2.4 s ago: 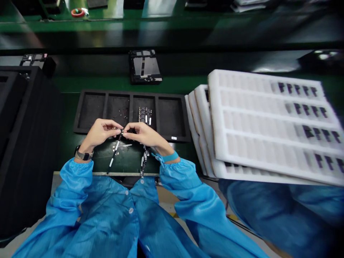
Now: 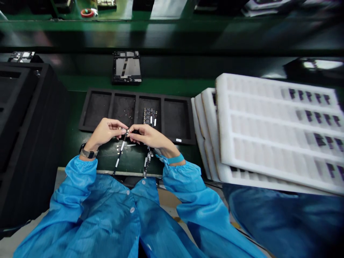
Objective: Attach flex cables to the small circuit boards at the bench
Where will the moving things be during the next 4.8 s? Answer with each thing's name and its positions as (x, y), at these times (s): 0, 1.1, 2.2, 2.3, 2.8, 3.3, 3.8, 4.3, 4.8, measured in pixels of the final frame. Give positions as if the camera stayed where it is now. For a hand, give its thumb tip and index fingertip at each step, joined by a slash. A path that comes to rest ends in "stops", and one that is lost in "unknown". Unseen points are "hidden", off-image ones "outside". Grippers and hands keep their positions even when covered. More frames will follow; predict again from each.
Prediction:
flex cable with small circuit board: (121, 150) (122, 150) (123, 147) (124, 147) (124, 147) (124, 147) (124, 147) (122, 149) (93, 146)
left hand: (127, 133)/(128, 129) (129, 132)/(128, 133) (128, 130)/(127, 128) (128, 130)/(127, 127) (127, 128)/(127, 126) (128, 129)/(127, 127) (130, 128)/(127, 126) (117, 130)/(115, 128) (74, 146)/(74, 139)
right hand: (125, 136)/(128, 138) (129, 135)/(127, 127) (126, 131)/(129, 133) (126, 131)/(129, 133) (125, 129)/(129, 131) (125, 131)/(130, 131) (125, 130)/(129, 131) (124, 122)/(129, 125) (123, 112)/(124, 110)

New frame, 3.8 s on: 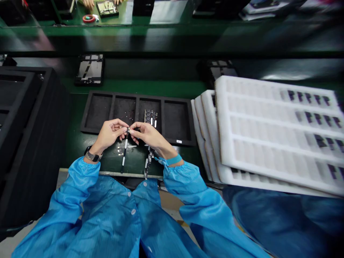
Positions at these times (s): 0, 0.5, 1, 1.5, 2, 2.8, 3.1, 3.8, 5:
flex cable with small circuit board: (125, 148) (123, 150) (94, 147) (89, 135) (85, 123) (114, 115) (114, 115) (114, 116) hidden
left hand: (130, 130)/(127, 128) (118, 132)/(116, 129) (76, 147)/(76, 140) (73, 145)/(71, 139) (78, 133)/(74, 127) (113, 123)/(106, 122) (114, 123)/(108, 122) (116, 123)/(107, 123) (75, 42)/(77, 38)
right hand: (126, 132)/(130, 132) (124, 124)/(130, 127) (124, 114)/(125, 111) (119, 109)/(120, 111) (115, 119)/(117, 117) (116, 127)/(117, 129) (117, 126)/(118, 129) (119, 126)/(120, 129) (157, 109)/(153, 114)

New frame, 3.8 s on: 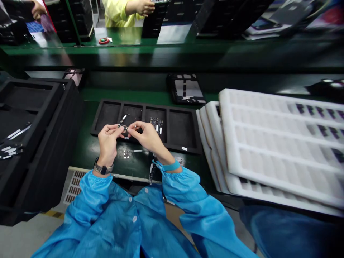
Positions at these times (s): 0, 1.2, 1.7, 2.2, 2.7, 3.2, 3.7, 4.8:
flex cable with small circuit board: (135, 151) (135, 151) (135, 151) (135, 151) (135, 152) (133, 151) (126, 140) (130, 156)
left hand: (125, 126)/(117, 127) (94, 59)/(96, 56) unknown
right hand: (127, 130)/(128, 133) (163, 116)/(160, 120) (166, 120)/(162, 127) (161, 122)/(161, 125) (143, 146)/(140, 148) (138, 136)/(140, 137) (135, 133)/(137, 135) (135, 143)/(135, 144)

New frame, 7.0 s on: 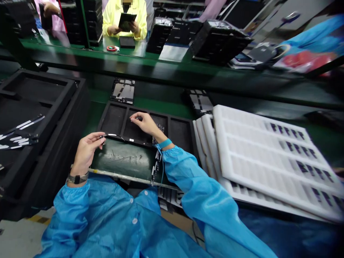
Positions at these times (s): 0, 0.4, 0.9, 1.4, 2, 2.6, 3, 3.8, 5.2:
flex cable with small circuit board: (114, 135) (110, 131) (118, 123) (125, 131) (125, 131) (126, 132) (125, 133) (127, 134) hidden
left hand: (107, 139)/(105, 134) (109, 134)/(105, 129) (117, 123)/(110, 121) (127, 128)/(120, 126) (127, 129)/(120, 128) (129, 130)/(121, 128) (128, 131)/(121, 130) (129, 133)/(121, 132) (121, 80)/(117, 79)
right hand: (131, 119)/(132, 121) (130, 121)/(132, 120) (128, 129)/(128, 132) (127, 132)/(128, 136) (128, 133)/(128, 137) (128, 133)/(128, 138) (128, 135)/(128, 139) (130, 136)/(129, 139) (177, 122)/(174, 124)

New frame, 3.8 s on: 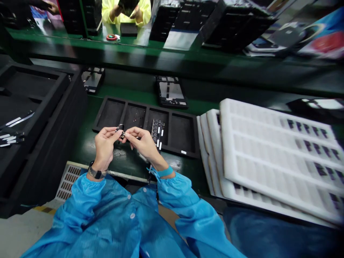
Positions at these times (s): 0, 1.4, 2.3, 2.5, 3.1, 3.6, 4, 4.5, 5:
bunch of flex cables with boards: hidden hidden (139, 119) (116, 120) (102, 151) (104, 147) (117, 149) stops
flex cable with small circuit board: hidden hidden hidden hidden hidden hidden (128, 134) (132, 150) (131, 151)
left hand: (124, 130)/(116, 129) (118, 73)/(114, 71) (162, 102)/(161, 93) (141, 115)/(142, 108) (133, 153)/(133, 151) (135, 153)/(137, 154) (131, 134)/(130, 129) (136, 135)/(129, 131) (136, 136)/(129, 132)
right hand: (124, 133)/(124, 137) (177, 118)/(174, 120) (174, 121)/(171, 121) (172, 122)/(170, 122) (169, 122)/(169, 124) (155, 127)/(154, 130) (147, 132)/(147, 136) (135, 137)/(135, 140) (135, 138)/(135, 142)

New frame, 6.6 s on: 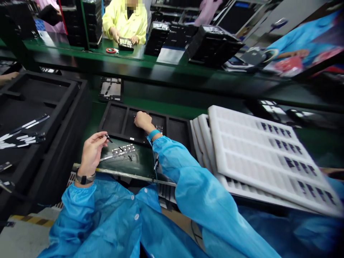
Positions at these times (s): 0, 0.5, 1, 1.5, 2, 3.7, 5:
bunch of flex cables with boards: (117, 153) (117, 153) (117, 153) (117, 153) (117, 153) (117, 153) (108, 153)
flex cable with small circuit board: (109, 139) (117, 134) (121, 130) (126, 130) (127, 126) hidden hidden
left hand: (108, 138)/(106, 134) (107, 137)/(104, 134) (116, 133)/(111, 128) (126, 132)/(121, 129) (129, 132)/(124, 130) unknown

